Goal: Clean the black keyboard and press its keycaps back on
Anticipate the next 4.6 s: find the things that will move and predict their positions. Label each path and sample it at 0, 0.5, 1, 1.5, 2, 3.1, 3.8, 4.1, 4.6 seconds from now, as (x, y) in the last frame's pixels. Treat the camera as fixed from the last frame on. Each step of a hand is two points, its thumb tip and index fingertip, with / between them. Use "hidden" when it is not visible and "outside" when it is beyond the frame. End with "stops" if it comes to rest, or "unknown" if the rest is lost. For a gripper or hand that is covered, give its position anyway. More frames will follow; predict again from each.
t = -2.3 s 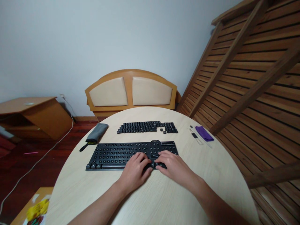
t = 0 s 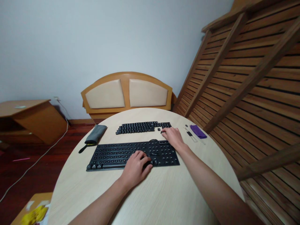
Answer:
small black keycap: (162, 133) (161, 157) (159, 160) stops
right hand: (162, 134)/(162, 133) (161, 159)/(159, 158) (160, 162)/(157, 160) (160, 163)/(157, 161) (160, 164)/(158, 162) stops

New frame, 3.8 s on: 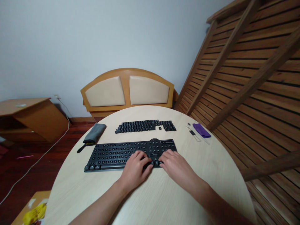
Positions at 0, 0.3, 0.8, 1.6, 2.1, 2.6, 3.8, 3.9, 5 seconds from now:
wide black keycap: (168, 130) (168, 130) (168, 130) (168, 130) (168, 130) (167, 131) (163, 156) stops
left hand: (151, 165)/(153, 163) (151, 165)/(152, 162) (151, 165)/(153, 162) (151, 166)/(153, 162) (151, 165)/(152, 162) (151, 165)/(152, 161) (151, 165)/(152, 160) (151, 165)/(152, 160) (160, 165)/(161, 159)
right hand: (161, 164)/(160, 163) (162, 163)/(161, 163) (161, 163)/(161, 163) (160, 163)/(159, 163) (171, 131)/(168, 129) (167, 132)/(166, 132) (164, 159)/(160, 157) (164, 160)/(161, 158) (165, 161)/(163, 159)

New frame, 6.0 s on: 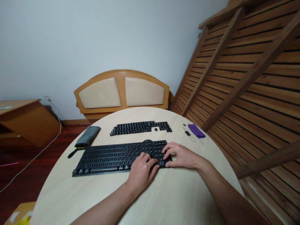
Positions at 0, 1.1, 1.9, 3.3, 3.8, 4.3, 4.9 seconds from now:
small black keycap: (168, 131) (168, 131) (168, 131) (166, 156) (165, 158) stops
right hand: (166, 166)/(164, 161) (165, 166)/(164, 165) (170, 138)/(169, 130) (167, 159)/(164, 158) (167, 161)/(164, 159) stops

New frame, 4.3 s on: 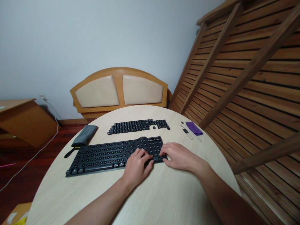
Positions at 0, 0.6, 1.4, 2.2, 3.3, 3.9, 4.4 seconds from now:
tall black keycap: (168, 128) (168, 128) (168, 128) (168, 128) (168, 128) (169, 129) (170, 139)
right hand: (165, 159)/(161, 158) (163, 159)/(160, 158) (163, 158)/(161, 158) (163, 158)/(160, 158) (170, 135)/(170, 126) (169, 135)/(169, 128) (171, 143)/(170, 140)

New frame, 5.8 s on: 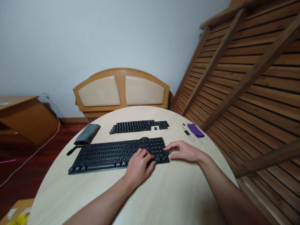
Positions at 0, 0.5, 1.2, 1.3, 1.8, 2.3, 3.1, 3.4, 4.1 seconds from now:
black keyboard: (122, 154) (122, 154) (122, 154) (122, 154) (132, 155) (146, 155) (153, 149) stops
long black keycap: (112, 133) (112, 133) (112, 133) (112, 133) (112, 133) (112, 133) (110, 132) (109, 134) (109, 154)
left hand: (154, 162)/(154, 159) (154, 162)/(155, 159) (154, 162)/(155, 159) (154, 162)/(155, 159) (156, 165)/(159, 158) (147, 166)/(144, 148) (111, 134)/(112, 131) (111, 135)/(111, 134) (111, 154)/(112, 154)
right hand: (169, 158)/(164, 152) (167, 161)/(163, 155) (168, 160)/(163, 155) (166, 161)/(162, 155) (176, 152)/(175, 154) (166, 144)/(165, 140) unknown

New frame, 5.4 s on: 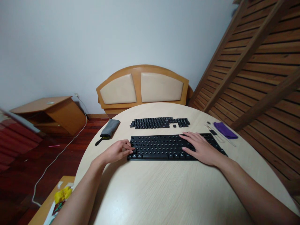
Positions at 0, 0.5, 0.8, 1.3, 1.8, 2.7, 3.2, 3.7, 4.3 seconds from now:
small black keycap: (136, 128) (136, 128) (136, 128) (136, 128) (136, 128) (135, 129) (133, 129) (138, 146) (136, 147)
left hand: (134, 151)/(135, 155) (134, 151)/(135, 153) (134, 151)/(135, 153) (134, 151)/(135, 153) (133, 152)/(136, 152) (134, 129)/(135, 127) (133, 130)/(132, 130) (138, 146)/(139, 144) (139, 148)/(136, 146)

